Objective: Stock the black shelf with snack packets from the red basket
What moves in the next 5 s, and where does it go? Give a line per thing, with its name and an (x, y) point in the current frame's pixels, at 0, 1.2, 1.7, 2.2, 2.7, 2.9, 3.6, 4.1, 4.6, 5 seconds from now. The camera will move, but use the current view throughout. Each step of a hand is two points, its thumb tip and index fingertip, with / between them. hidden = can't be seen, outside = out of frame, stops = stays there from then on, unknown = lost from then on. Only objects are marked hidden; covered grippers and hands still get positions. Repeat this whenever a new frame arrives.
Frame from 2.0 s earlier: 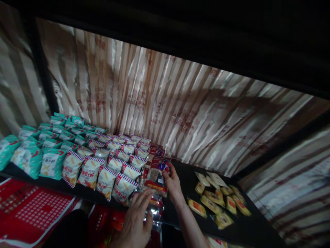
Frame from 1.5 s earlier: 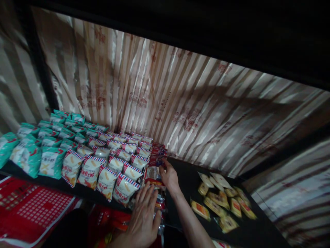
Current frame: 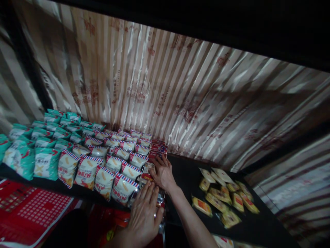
left hand: (162, 207)/(159, 188) (164, 212)/(159, 192) (158, 216)/(156, 194) (138, 221)/(150, 208) (139, 218)/(153, 207) (138, 222)/(149, 207) outside (143, 238)/(151, 223) (154, 227)/(153, 204) (156, 225)/(155, 203)
right hand: (151, 169)/(150, 160) (152, 172)/(149, 165) (151, 172)/(149, 168) (151, 176)/(149, 169) (151, 180)/(148, 172) (150, 178)/(148, 171) (183, 215)/(179, 206) (179, 190)/(173, 180) (172, 184)/(166, 176) (171, 184)/(164, 176)

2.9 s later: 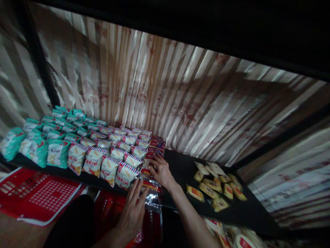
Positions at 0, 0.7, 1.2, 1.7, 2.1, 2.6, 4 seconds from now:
left hand: (139, 201)/(149, 189) (130, 237)/(141, 224) (144, 213)/(150, 201) (153, 206)/(152, 186) (155, 204)/(154, 187) (152, 200)/(155, 185) (151, 199)/(155, 188)
right hand: (150, 167)/(148, 161) (177, 197)/(175, 192) (175, 177)/(170, 170) (169, 173)/(164, 168) (169, 172)/(162, 167) (170, 168)/(164, 163) (174, 166)/(168, 162)

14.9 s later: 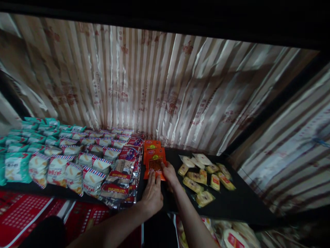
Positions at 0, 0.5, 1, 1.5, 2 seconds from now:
orange snack stick packet: (155, 163) (158, 158) (156, 156) stops
left hand: (160, 198)/(159, 175) (160, 184)/(159, 168) stops

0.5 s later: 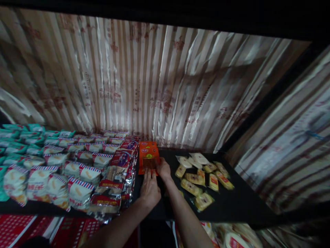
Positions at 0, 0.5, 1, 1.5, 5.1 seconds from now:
left hand: (153, 187)/(151, 170) (153, 184)/(151, 169) (152, 184)/(150, 169) (153, 185)/(150, 170) outside
right hand: (155, 160)/(157, 159) (155, 158)/(155, 158) (155, 158)/(155, 160) (155, 159)/(156, 159) outside

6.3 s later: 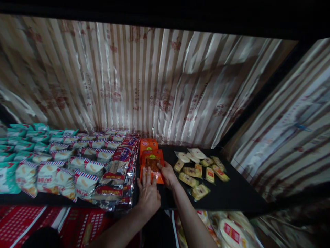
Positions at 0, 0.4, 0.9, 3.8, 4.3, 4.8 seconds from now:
right hand: (158, 162)/(157, 160) (157, 160)/(161, 155) (156, 161)/(156, 158) unknown

